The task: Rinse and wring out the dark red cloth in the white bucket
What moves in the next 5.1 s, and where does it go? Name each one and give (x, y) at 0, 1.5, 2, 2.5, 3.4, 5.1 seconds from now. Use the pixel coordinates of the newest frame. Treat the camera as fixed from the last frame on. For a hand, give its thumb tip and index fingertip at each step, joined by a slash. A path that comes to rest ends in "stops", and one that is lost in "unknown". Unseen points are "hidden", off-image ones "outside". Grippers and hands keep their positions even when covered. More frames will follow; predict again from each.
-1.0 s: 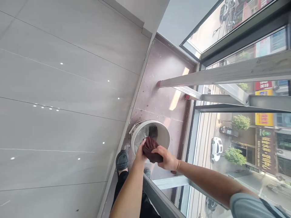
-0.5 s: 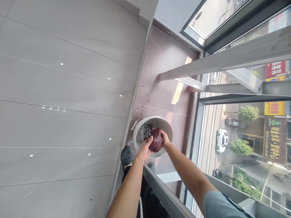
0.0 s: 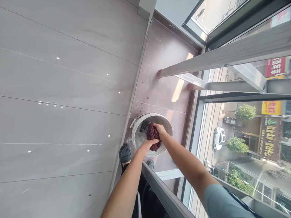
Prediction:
dark red cloth: (153, 136) (150, 135) (156, 141) (158, 150) (157, 144) (149, 146)
right hand: (153, 124)/(152, 125) (146, 128)/(149, 125) (166, 124)/(153, 123) (150, 145)/(149, 140) (164, 125)/(158, 122) (142, 131)/(141, 125)

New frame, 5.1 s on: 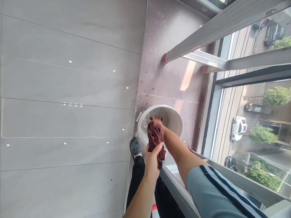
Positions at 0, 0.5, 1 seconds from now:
dark red cloth: (156, 140) (152, 162) (146, 188)
left hand: (161, 143)/(157, 141) (155, 163)/(158, 163) (149, 189)/(151, 186)
right hand: (149, 124)/(147, 118) (158, 129)/(157, 125) unknown

